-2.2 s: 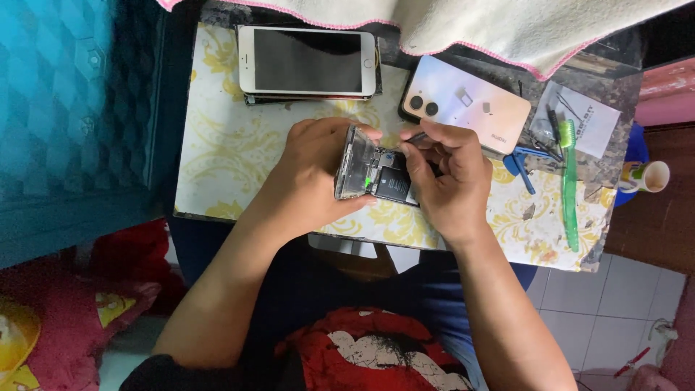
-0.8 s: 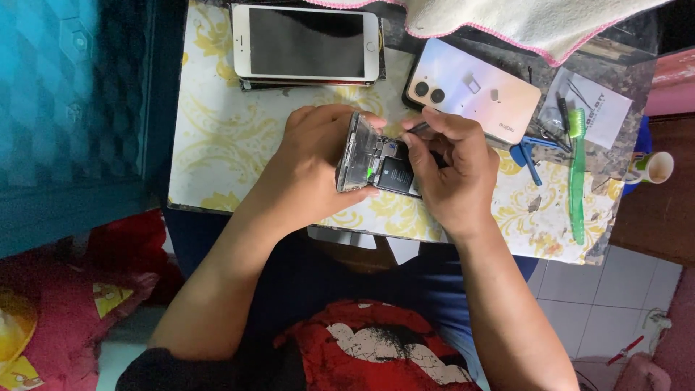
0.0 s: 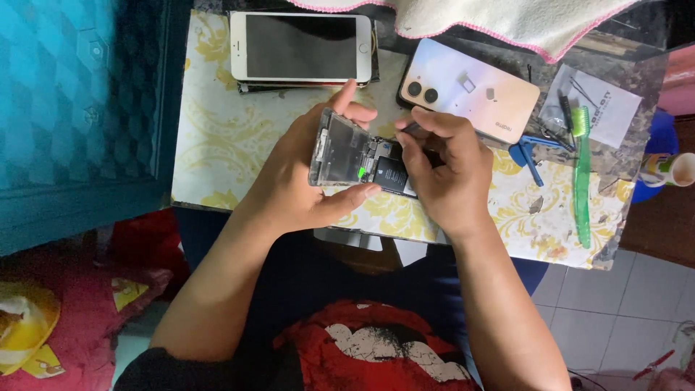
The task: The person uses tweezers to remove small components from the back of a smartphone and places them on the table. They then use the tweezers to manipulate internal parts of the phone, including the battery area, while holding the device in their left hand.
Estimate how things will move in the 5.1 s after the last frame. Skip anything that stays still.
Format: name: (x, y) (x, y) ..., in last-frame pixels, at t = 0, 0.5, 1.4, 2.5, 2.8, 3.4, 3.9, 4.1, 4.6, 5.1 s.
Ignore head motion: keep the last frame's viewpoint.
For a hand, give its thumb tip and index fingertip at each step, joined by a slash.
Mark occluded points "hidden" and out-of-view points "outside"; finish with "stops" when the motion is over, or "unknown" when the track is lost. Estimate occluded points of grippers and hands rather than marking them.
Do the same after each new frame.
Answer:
opened smartphone with exposed battery: (367, 162) (366, 160) (367, 160) (374, 161) (410, 166) (460, 174) stops
thin black-handled precision tool: (412, 128) (411, 130) (409, 134) (447, 114) (495, 127) (497, 134) (509, 142) (516, 158) (520, 159) (524, 160)
left hand: (378, 189)/(346, 86) (378, 184)/(345, 89) (378, 184)/(343, 89) (375, 174)/(333, 81) (415, 164)/(406, 133) (453, 154)/(454, 138) (447, 154)/(449, 142) (452, 157)/(451, 149) stops
right hand: (404, 138)/(420, 120) (405, 140)/(422, 124) (404, 140)/(418, 127) (436, 125)/(471, 100) (487, 135)/(536, 105) (487, 145)/(541, 112) (497, 154)/(561, 123) (502, 167)/(572, 151) (500, 168)/(576, 152) (499, 169)/(575, 157)

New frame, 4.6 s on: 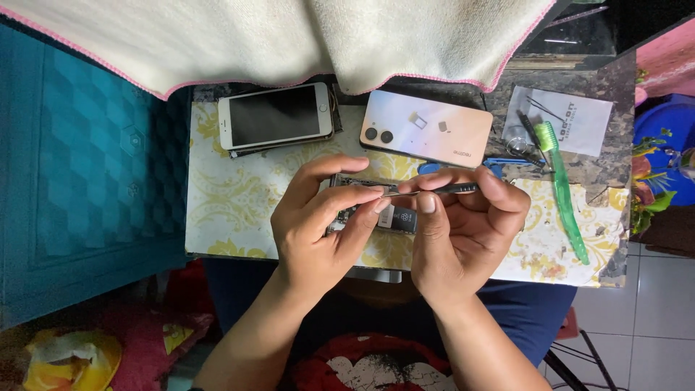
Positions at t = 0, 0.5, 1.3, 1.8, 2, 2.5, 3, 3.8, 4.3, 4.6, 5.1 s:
opened smartphone with exposed battery: (386, 213) (387, 212) (383, 212) (365, 206) (351, 207) (337, 204) (336, 203) (341, 205) (345, 209) stops
thin black-handled precision tool: (439, 190) (441, 190) (436, 186) (428, 178) (398, 172) (369, 167) (366, 168) hidden hidden hidden hidden
left hand: (379, 198)/(375, 190) (379, 199)/(375, 191) (378, 197)/(373, 183) (371, 216)/(304, 157) (359, 226)/(303, 150) (351, 232)/(304, 153) (349, 231)/(307, 153) stops
right hand: (427, 199)/(480, 179) (426, 200)/(480, 184) (423, 196)/(475, 172) (418, 186)/(458, 164) (395, 182)/(416, 160) (364, 181)/(371, 157) (364, 181)/(369, 159) (348, 187)/(349, 177) (339, 184)/(378, 177) (355, 175)/(391, 183) (351, 178)/(388, 182)

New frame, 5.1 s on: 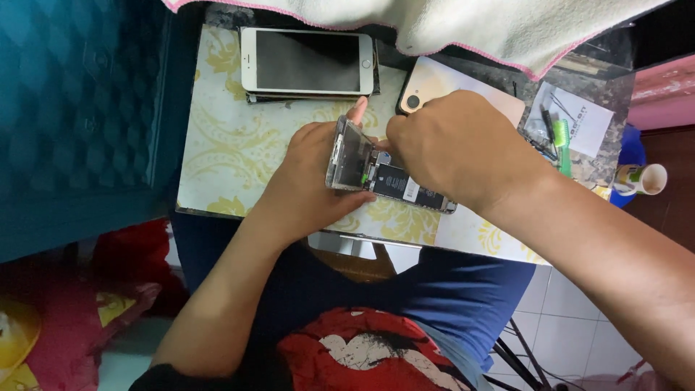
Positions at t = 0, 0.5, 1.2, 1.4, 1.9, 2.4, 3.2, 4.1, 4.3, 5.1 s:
opened smartphone with exposed battery: (386, 174) (383, 176) (383, 176) (385, 175) (376, 169) (386, 171) (393, 170) (388, 180) (388, 186) (367, 182)
thin black-handled precision tool: hidden hidden hidden hidden (409, 142) (461, 114) hidden (498, 173) stops
left hand: (374, 201)/(361, 102) (376, 202)/(363, 104) (377, 204)/(361, 104) (384, 201)/(364, 108) (376, 199)/(363, 105) (377, 195)/(366, 110) (379, 196)/(375, 107) (378, 156)/(399, 126) (383, 155)/(392, 127) (284, 159)/(364, 113)
right hand: (388, 143)/(426, 153) (410, 147)/(421, 138) (383, 145)/(423, 148) (396, 145)/(412, 147) (395, 149)/(410, 117) (443, 120)/(473, 96) (459, 197)/(479, 166) (409, 229)/(452, 187) (409, 239)/(456, 204) (389, 260)/(450, 219)

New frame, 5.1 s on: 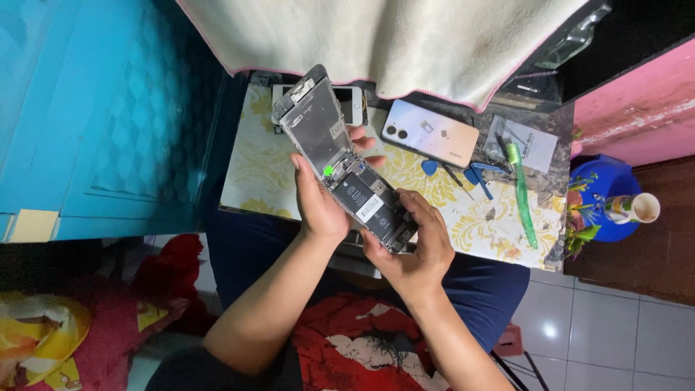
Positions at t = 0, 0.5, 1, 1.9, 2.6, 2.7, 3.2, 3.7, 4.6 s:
opened smartphone with exposed battery: (345, 172) (344, 165) (348, 177) (348, 200) (351, 199) (351, 200) (349, 200) (352, 214) (341, 210)
thin black-handled precision tool: (456, 179) (456, 179) (453, 178) (387, 228) (367, 214) (367, 213) (362, 212) (350, 220) hidden
left hand: (292, 155)/(342, 128) (287, 142)/(337, 115) (289, 142)/(347, 130) (306, 178)/(376, 165) (309, 171)/(368, 158) (309, 170)/(369, 159) (308, 173)/(369, 163) (326, 184)/(369, 168) (299, 192)/(320, 180)
right hand: (364, 230)/(405, 199) (421, 249)/(416, 197) (447, 184)/(454, 176) (390, 241)/(389, 227) (377, 216)/(374, 208) (377, 216)/(373, 206) (368, 217)/(365, 204) (373, 233)/(355, 218) (358, 229)/(361, 234)

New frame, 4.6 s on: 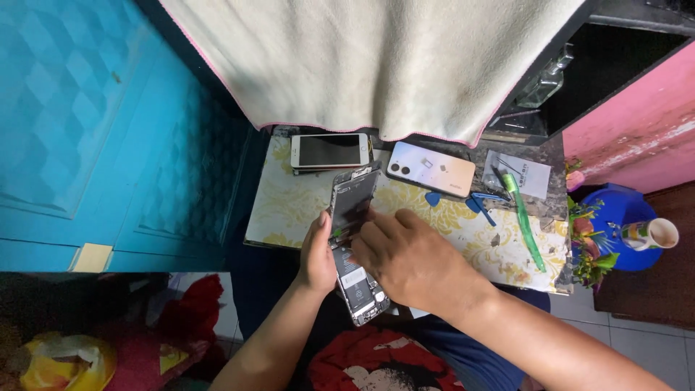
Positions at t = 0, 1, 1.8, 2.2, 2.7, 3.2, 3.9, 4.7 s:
opened smartphone with exposed battery: (353, 241) (350, 243) (351, 245) (340, 240) (329, 208) (346, 218) (347, 224) (360, 224)
thin black-handled precision tool: hidden hidden hidden (342, 247) (354, 227) (354, 232) (352, 239) hidden
left hand: (314, 226)/(332, 214) (321, 228)/(336, 217) (316, 236)/(328, 222) (307, 222)/(327, 209) (294, 191)/(347, 177) (317, 202)/(361, 183) (318, 204)/(354, 188) (333, 201)/(344, 208)
right hand: (363, 246)/(367, 253) (365, 247)/(358, 252) (359, 247)/(352, 252) (360, 247)/(363, 247) (366, 235)/(360, 227) (362, 235)/(358, 229) (359, 240)/(359, 235) (362, 240)/(364, 230)

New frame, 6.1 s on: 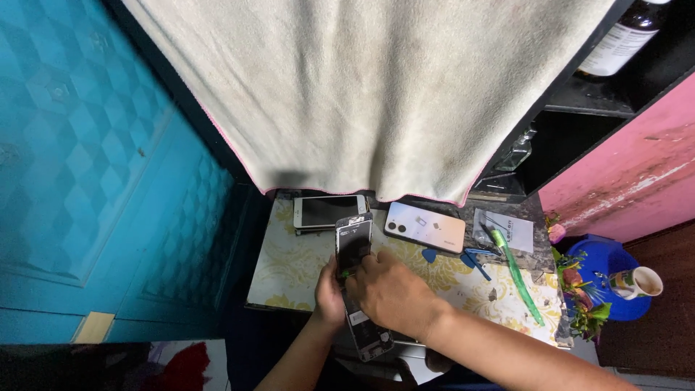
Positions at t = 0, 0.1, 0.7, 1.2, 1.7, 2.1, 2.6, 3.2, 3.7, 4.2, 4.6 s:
opened smartphone with exposed battery: (355, 282) (355, 282) (352, 282) (337, 268) (332, 254) (331, 262) (334, 266) (354, 269) (359, 271) stops
thin black-handled precision tool: hidden hidden hidden hidden hidden (333, 279) (362, 275) (388, 272) (372, 272) (364, 270) (361, 270)
left hand: (332, 258)/(349, 261) (332, 259)/(348, 263) (326, 260)/(340, 251) (312, 256)/(329, 240) (305, 234)/(337, 221) (306, 244)/(340, 229) (304, 249)/(342, 235) (327, 248)/(365, 240) (333, 250)/(369, 242) stops
right hand: (362, 293)/(365, 287) (362, 297)/(367, 290) (362, 294)/(361, 281) (352, 285)/(350, 281) (342, 272)/(342, 263) (341, 283)/(350, 281) (343, 286)/(346, 284) (388, 276)/(408, 254) (370, 276)/(379, 268) (366, 274)/(368, 266) (365, 273)/(366, 264)

